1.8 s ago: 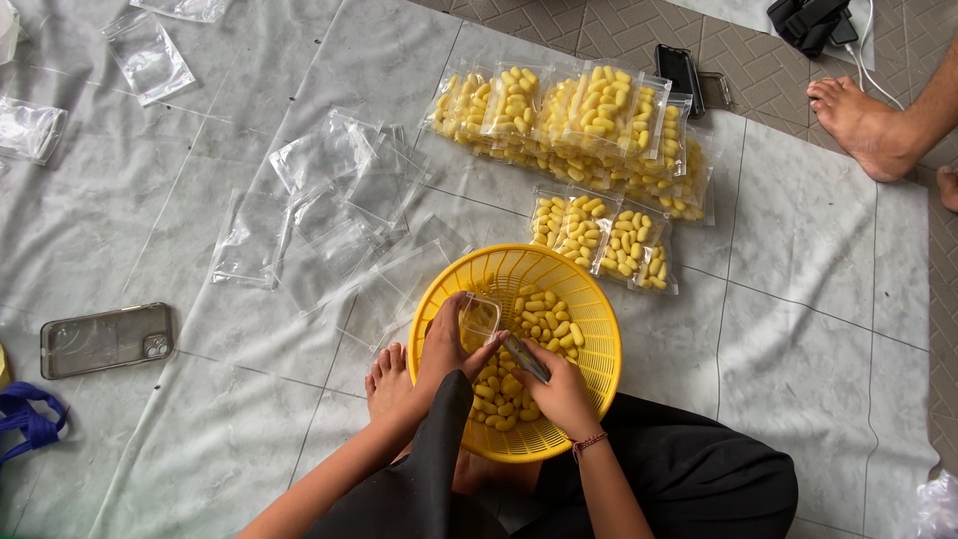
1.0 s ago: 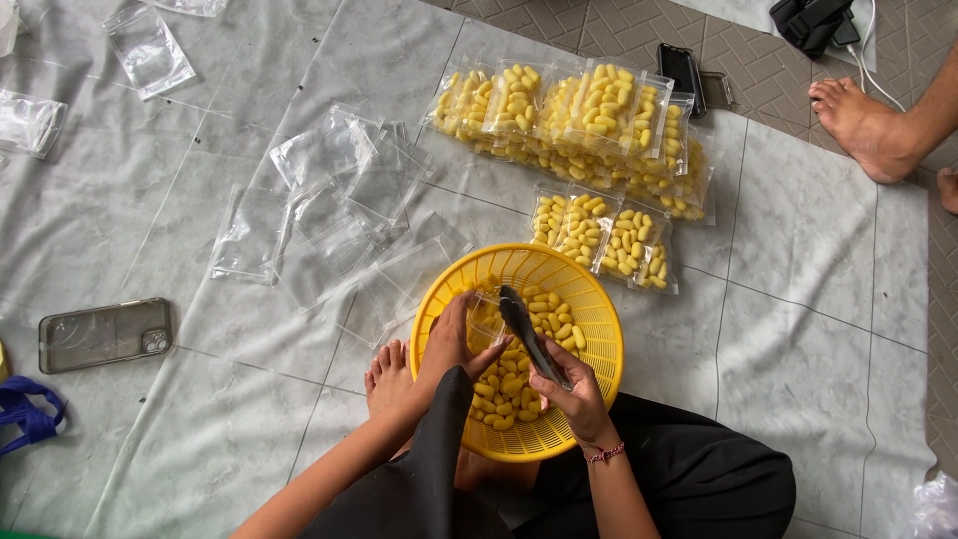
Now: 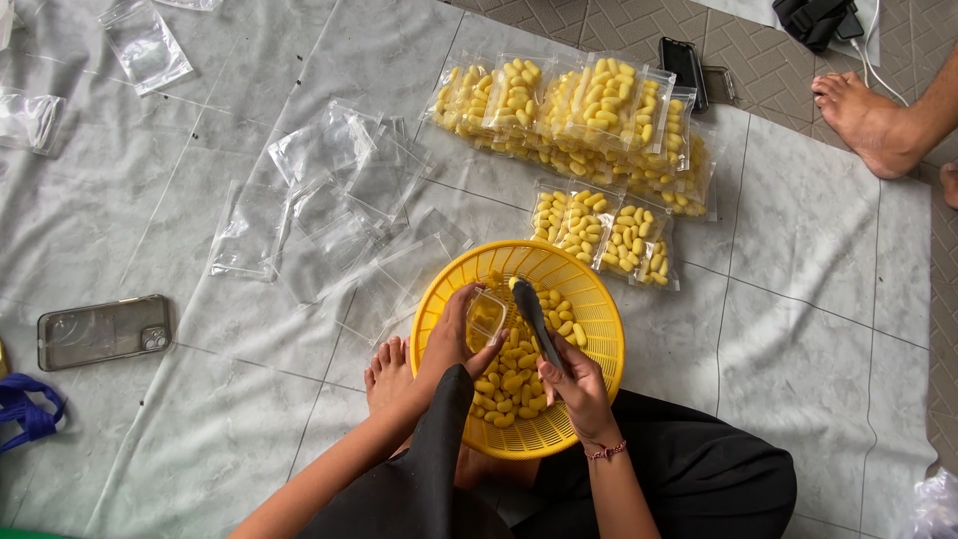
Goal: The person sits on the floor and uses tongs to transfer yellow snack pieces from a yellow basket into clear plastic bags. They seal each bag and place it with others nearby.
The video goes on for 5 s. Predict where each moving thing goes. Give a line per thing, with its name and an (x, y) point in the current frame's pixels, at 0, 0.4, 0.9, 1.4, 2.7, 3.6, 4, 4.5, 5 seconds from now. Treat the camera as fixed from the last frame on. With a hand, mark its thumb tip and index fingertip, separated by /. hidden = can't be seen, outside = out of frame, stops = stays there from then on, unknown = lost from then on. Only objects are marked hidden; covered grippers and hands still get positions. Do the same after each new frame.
metal tongs: (537, 325) (535, 320) (523, 341) (544, 324) (531, 311) (530, 333) (543, 319) (527, 357) (563, 368)
clear zip bag of yellow snacks: (484, 319) (481, 315) (475, 311) (483, 315) (482, 311) (485, 315) (487, 318) (472, 327) (506, 329)
left hand: (505, 330)/(478, 284) (504, 328)/(476, 280) (491, 320)/(464, 274) (506, 332)/(476, 277) (508, 326)/(471, 274) (508, 336)/(476, 280) (494, 340)/(482, 288) (469, 297)/(491, 275) (522, 349)/(536, 300)
right hand: (540, 356)/(530, 349) (534, 355)/(547, 327) (522, 366)/(532, 336) (539, 362)/(543, 326) (529, 348)/(529, 315) (544, 381)/(535, 338) (546, 363)/(544, 332) (530, 384)/(542, 357) (571, 411)/(576, 356)

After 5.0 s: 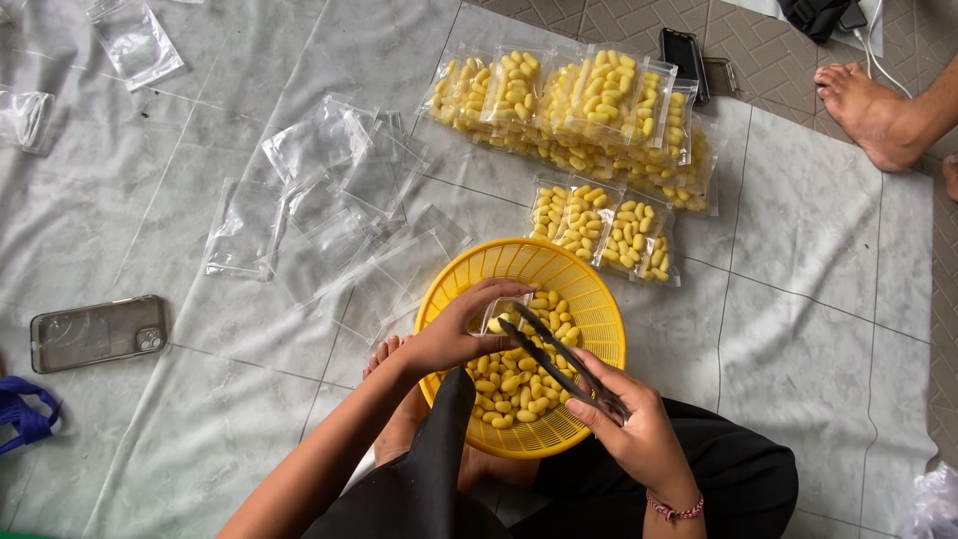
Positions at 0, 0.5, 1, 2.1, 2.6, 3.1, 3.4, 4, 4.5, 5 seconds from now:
metal tongs: (561, 361) (578, 311) (579, 293) (579, 304) (591, 305) (593, 305) (592, 306) (611, 301) (592, 302) (581, 310)
clear zip bag of yellow snacks: (503, 322) (507, 349) (515, 356) (527, 347) (527, 315) (521, 310) (520, 306) (508, 298) (519, 302) (509, 319)
left hand: (520, 342)/(534, 292) (521, 310)/(518, 318) (544, 327)/(535, 320) (538, 324)/(538, 329) (540, 314)/(536, 312) (543, 311)/(530, 337) (542, 323)/(530, 325) (547, 334)/(535, 321) (539, 334)/(532, 338) (530, 310)/(516, 299)
right hand: (569, 404)/(574, 349) (548, 350)/(569, 346) (540, 324)/(574, 328) (547, 328)/(578, 338) (535, 356)/(568, 333) (537, 345)/(568, 339) (530, 342)/(561, 337) (546, 331)/(567, 328) (535, 336)/(561, 332) (537, 355)/(560, 347)

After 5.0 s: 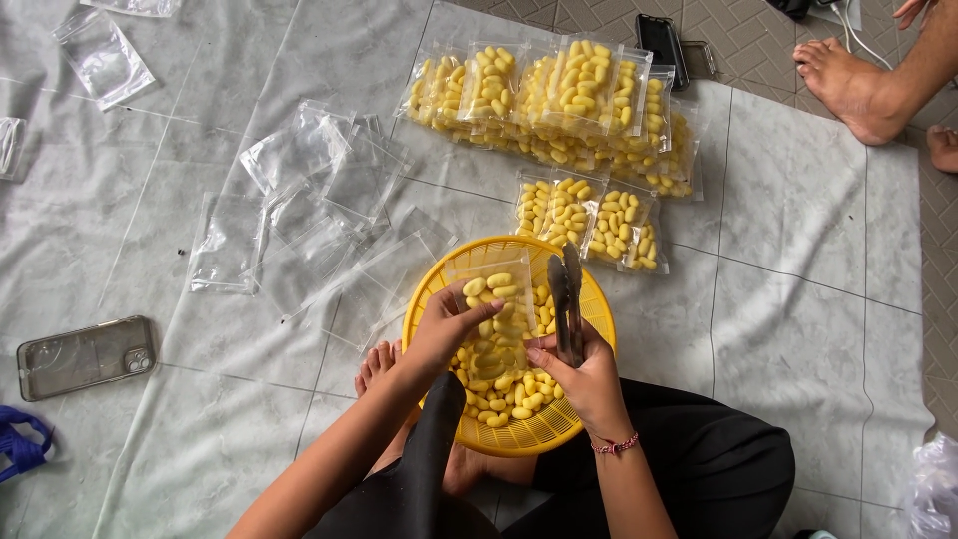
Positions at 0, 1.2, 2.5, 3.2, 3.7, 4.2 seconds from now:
metal tongs: (567, 302) (696, 234) (554, 332) (580, 353) (515, 303) (536, 336)
clear zip bag of yellow snacks: (495, 316) (610, 219) stops
empty clear zip bag: (406, 250) (404, 259) (493, 309) (492, 326) stops
left hand: (514, 306)/(501, 295) (404, 313)/(373, 245) (495, 329)/(474, 281) (514, 351)/(510, 302) (504, 347)/(497, 289) (513, 346)/(486, 282)
right hand: (526, 350)/(549, 341) (653, 258)/(671, 272) (574, 359)/(565, 342) (580, 376)/(602, 351) (519, 340)/(520, 318) (530, 357)/(537, 336)

